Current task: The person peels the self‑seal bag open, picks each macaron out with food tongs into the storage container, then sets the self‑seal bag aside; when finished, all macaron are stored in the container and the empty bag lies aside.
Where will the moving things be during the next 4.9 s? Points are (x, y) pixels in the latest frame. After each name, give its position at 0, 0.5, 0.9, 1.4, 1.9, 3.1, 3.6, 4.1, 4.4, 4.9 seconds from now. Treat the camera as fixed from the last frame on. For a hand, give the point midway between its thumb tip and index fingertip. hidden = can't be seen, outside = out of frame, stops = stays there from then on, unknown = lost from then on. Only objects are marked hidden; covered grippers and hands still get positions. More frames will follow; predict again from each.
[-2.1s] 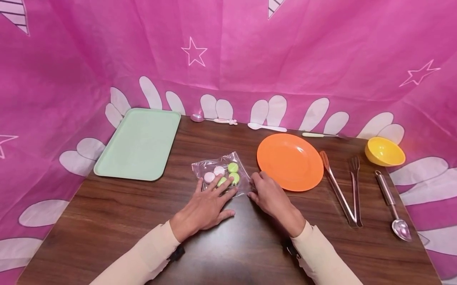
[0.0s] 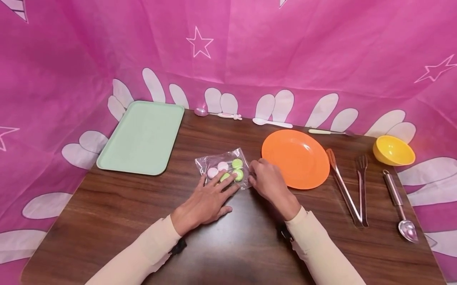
metal food tongs: (355, 190) (355, 190) (355, 190) (355, 190) (355, 190) (355, 190) (355, 190) (352, 185) (351, 182) (302, 173)
left hand: (241, 199) (240, 199) (240, 199) (240, 199) (240, 199) (251, 173) (251, 173) (252, 167) stops
right hand: (255, 176) (263, 173) (262, 173) (251, 163) (264, 161) (304, 192) (342, 196) (362, 187) (365, 193) (324, 185)

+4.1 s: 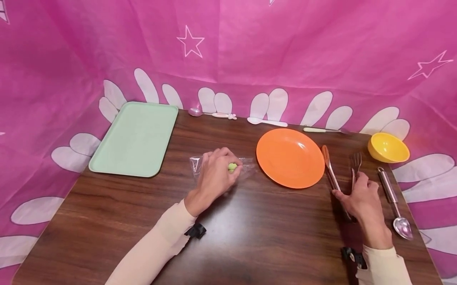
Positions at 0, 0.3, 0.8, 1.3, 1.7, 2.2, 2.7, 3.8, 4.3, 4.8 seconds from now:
metal food tongs: (346, 184) (346, 181) (296, 172) (273, 187) (263, 185) (258, 183) (289, 185) (318, 156) (323, 161) (286, 195)
green macaron: (233, 167) (233, 167) (233, 167) (233, 167) (233, 167) (230, 172) (258, 171) (298, 140) stops
right hand: (357, 185) (359, 191) (318, 184) (292, 198) (287, 198) (282, 191) (312, 198) (334, 168) (339, 173) (308, 207)

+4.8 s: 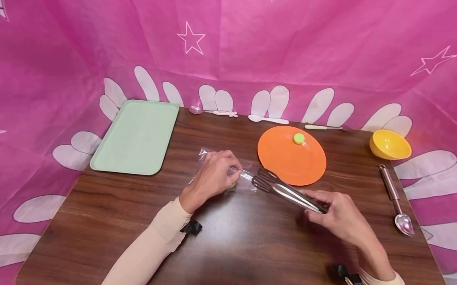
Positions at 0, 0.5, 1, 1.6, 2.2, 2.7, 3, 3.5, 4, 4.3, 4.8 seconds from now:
metal food tongs: (288, 192) (261, 189) (257, 189) (286, 186) (323, 164) (327, 163) (323, 166) (274, 190) (250, 178) (246, 176) (259, 182)
green macaron: hidden hidden hidden (257, 171) (306, 146) stops
right hand: (310, 204) (281, 200) (278, 199) (309, 198) (343, 177) (346, 175) (340, 178) (294, 201) (270, 188) (266, 185) (279, 191)

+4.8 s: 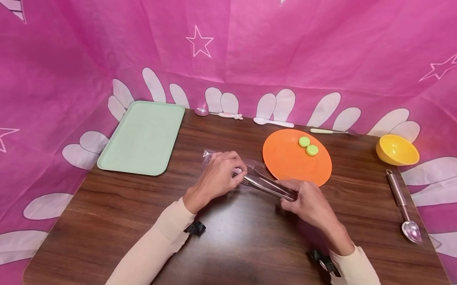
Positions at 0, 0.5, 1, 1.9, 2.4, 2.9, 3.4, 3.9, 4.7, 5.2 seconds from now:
metal food tongs: (264, 184) (297, 184) (312, 157) (310, 151) (307, 168) (287, 191) (263, 186) (249, 182) (283, 184) (305, 165)
green macaron: hidden hidden hidden hidden hidden hidden hidden hidden (255, 174) (281, 150)
pale pink macaron: (238, 171) (266, 167) (290, 139) stops
right hand: (284, 195) (320, 197) (331, 170) (327, 161) (329, 182) (308, 203) (283, 196) (268, 191) (303, 195) (324, 178)

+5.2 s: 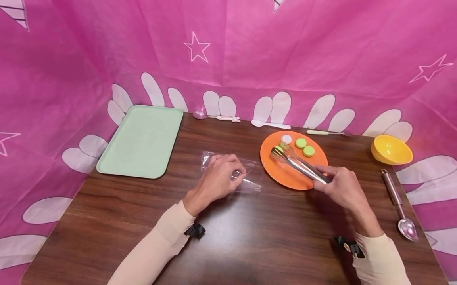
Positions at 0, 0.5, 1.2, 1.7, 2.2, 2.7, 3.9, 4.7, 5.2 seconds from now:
metal food tongs: (301, 165) (302, 164) (271, 187) (244, 180) (242, 180) (270, 181) (310, 174) (248, 185) (243, 187)
pale pink macaron: hidden hidden hidden hidden hidden (239, 173) (289, 154) stops
right hand: (321, 178) (320, 175) (292, 196) (261, 186) (258, 185) (291, 190) (330, 187) (267, 191) (262, 192)

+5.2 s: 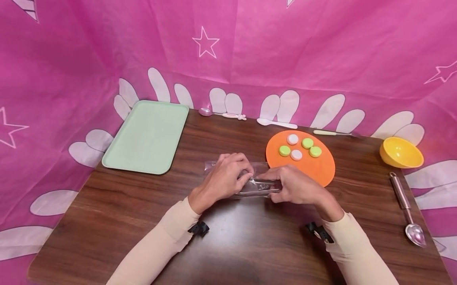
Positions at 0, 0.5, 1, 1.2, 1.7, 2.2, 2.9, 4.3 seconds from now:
clear self-seal plastic bag: (236, 177) (236, 174) (234, 174) (234, 175) (230, 177) (229, 178) (221, 168) (218, 165)
metal food tongs: (248, 186) (253, 184) (245, 184) (245, 183) (241, 185) (239, 185) (320, 182) (362, 186)
yellow macaron: hidden hidden hidden (208, 188) (206, 185) (208, 184) (284, 163) (307, 163)
left hand: (258, 176) (258, 175) (251, 172) (231, 170) (203, 183) (201, 183) (195, 180) (197, 184)
right hand: (268, 191) (269, 189) (264, 191) (263, 189) (260, 189) (258, 190) (339, 193) (377, 198)

